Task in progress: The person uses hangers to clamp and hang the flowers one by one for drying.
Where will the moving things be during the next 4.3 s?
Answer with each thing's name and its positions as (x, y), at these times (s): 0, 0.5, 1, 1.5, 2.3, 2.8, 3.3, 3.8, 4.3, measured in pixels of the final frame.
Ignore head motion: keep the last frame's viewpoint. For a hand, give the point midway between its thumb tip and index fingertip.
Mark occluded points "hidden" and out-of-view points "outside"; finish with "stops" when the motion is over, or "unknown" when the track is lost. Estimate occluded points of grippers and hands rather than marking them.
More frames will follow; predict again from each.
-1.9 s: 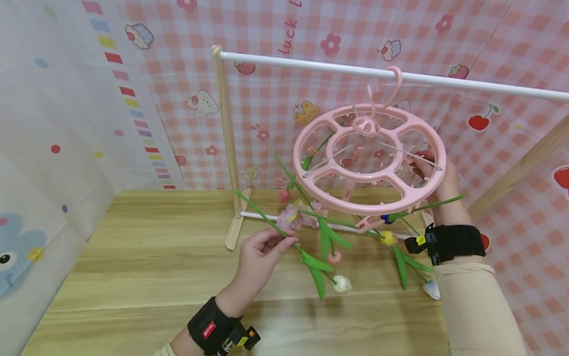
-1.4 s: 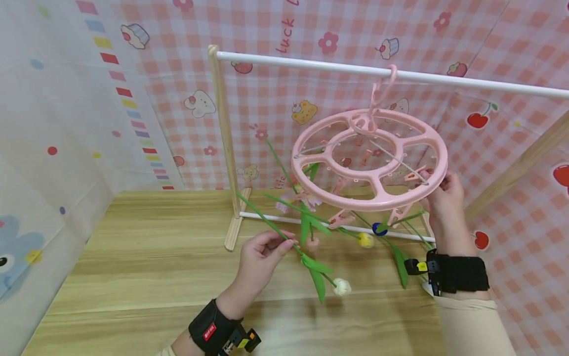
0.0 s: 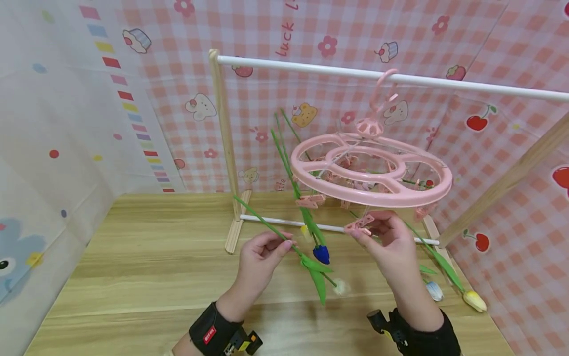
white tulip: (300, 254) (298, 246) (293, 231) (291, 230) (297, 226) (298, 227) (299, 227) (304, 226) (315, 222)
left hand: (289, 238) (285, 230) (280, 214) (282, 212) (286, 208) (288, 207) (289, 207) (288, 205) (284, 207)
right hand: (354, 222) (319, 213) (315, 207) (322, 210) (318, 209) (314, 210) (313, 210) (313, 208) (320, 203)

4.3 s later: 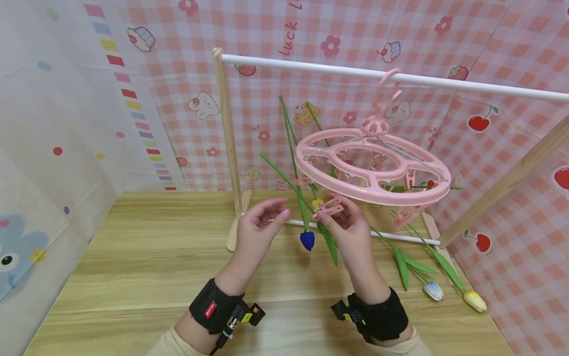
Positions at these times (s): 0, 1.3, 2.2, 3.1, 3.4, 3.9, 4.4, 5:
white tulip: (317, 220) (358, 227) stops
left hand: (286, 206) (265, 203) (229, 171) (235, 156) (237, 158) (238, 161) stops
right hand: (321, 202) (375, 221) (406, 246) (399, 254) unknown

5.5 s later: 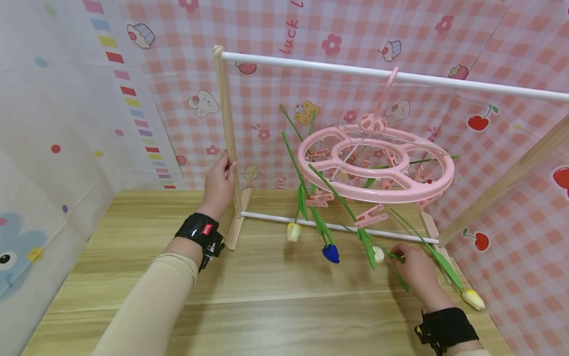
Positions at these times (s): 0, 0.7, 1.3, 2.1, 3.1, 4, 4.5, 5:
light blue tulip: (389, 254) (390, 262) (392, 271) (383, 274) (365, 275) (328, 270) (313, 268) (310, 266)
left hand: (237, 160) (238, 159) (238, 159) (238, 158) (233, 161) (277, 226) (303, 257) (297, 253)
right hand: (385, 253) (387, 261) (388, 270) (378, 271) (360, 273) (326, 270) (312, 269) (309, 268)

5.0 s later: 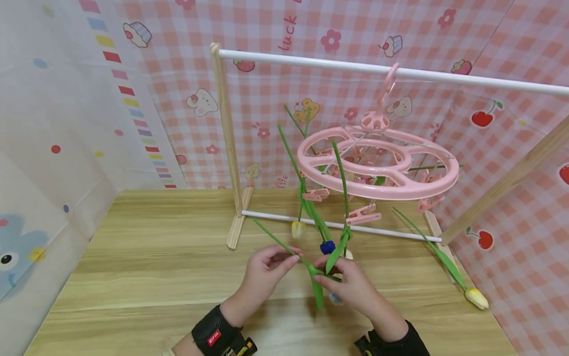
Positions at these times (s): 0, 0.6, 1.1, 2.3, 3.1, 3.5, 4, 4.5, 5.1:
pink round clip hanger: (377, 160) (377, 160) (377, 160) (377, 160) (374, 160) (374, 161) (372, 162) (368, 163) (365, 165)
light blue tulip: (310, 266) (303, 263) (303, 261) (301, 262) (301, 264) (301, 262) (301, 263) (302, 265) (301, 243)
left hand: (297, 252) (290, 247) (288, 246) (287, 245) (286, 247) (286, 245) (287, 246) (287, 247) (282, 226)
right hand: (310, 268) (331, 270) (368, 279) (427, 181) (417, 198) (409, 207) (387, 217) (357, 219) (328, 213)

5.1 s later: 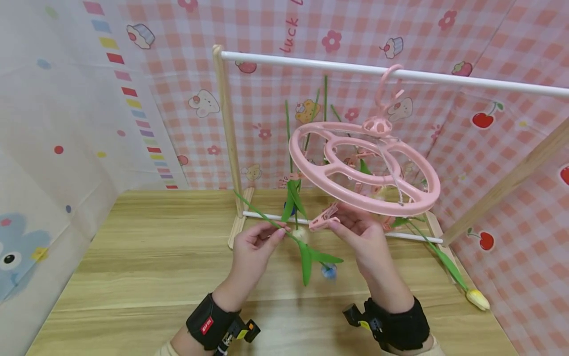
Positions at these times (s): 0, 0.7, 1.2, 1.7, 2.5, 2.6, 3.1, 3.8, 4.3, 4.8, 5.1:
light blue tulip: (301, 243) (298, 225) (300, 225) (301, 226) (302, 224) (302, 224) (313, 224) (329, 222) stops
left hand: (283, 227) (282, 209) (286, 205) (285, 205) (287, 203) (288, 203) (283, 211) (279, 221) (271, 217) (247, 201) (237, 190)
right hand: (329, 213) (319, 207) (322, 206) (319, 207) (317, 207) (317, 207) (323, 208) (340, 216) (348, 232) (364, 258) (386, 259)

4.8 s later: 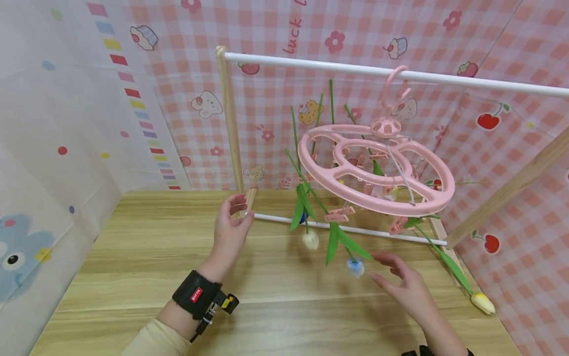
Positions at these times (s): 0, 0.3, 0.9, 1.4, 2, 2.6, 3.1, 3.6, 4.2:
yellow and white tulip: (441, 253) (441, 253) (441, 253) (441, 253) (440, 254) (441, 257) (436, 262) (429, 266) (429, 266)
left hand: (250, 202) (240, 191) (237, 176) (242, 173) (243, 178) stops
right hand: (368, 260) (389, 262) (412, 254) (408, 250) (425, 245) (434, 254) (427, 257) (422, 261) (420, 260)

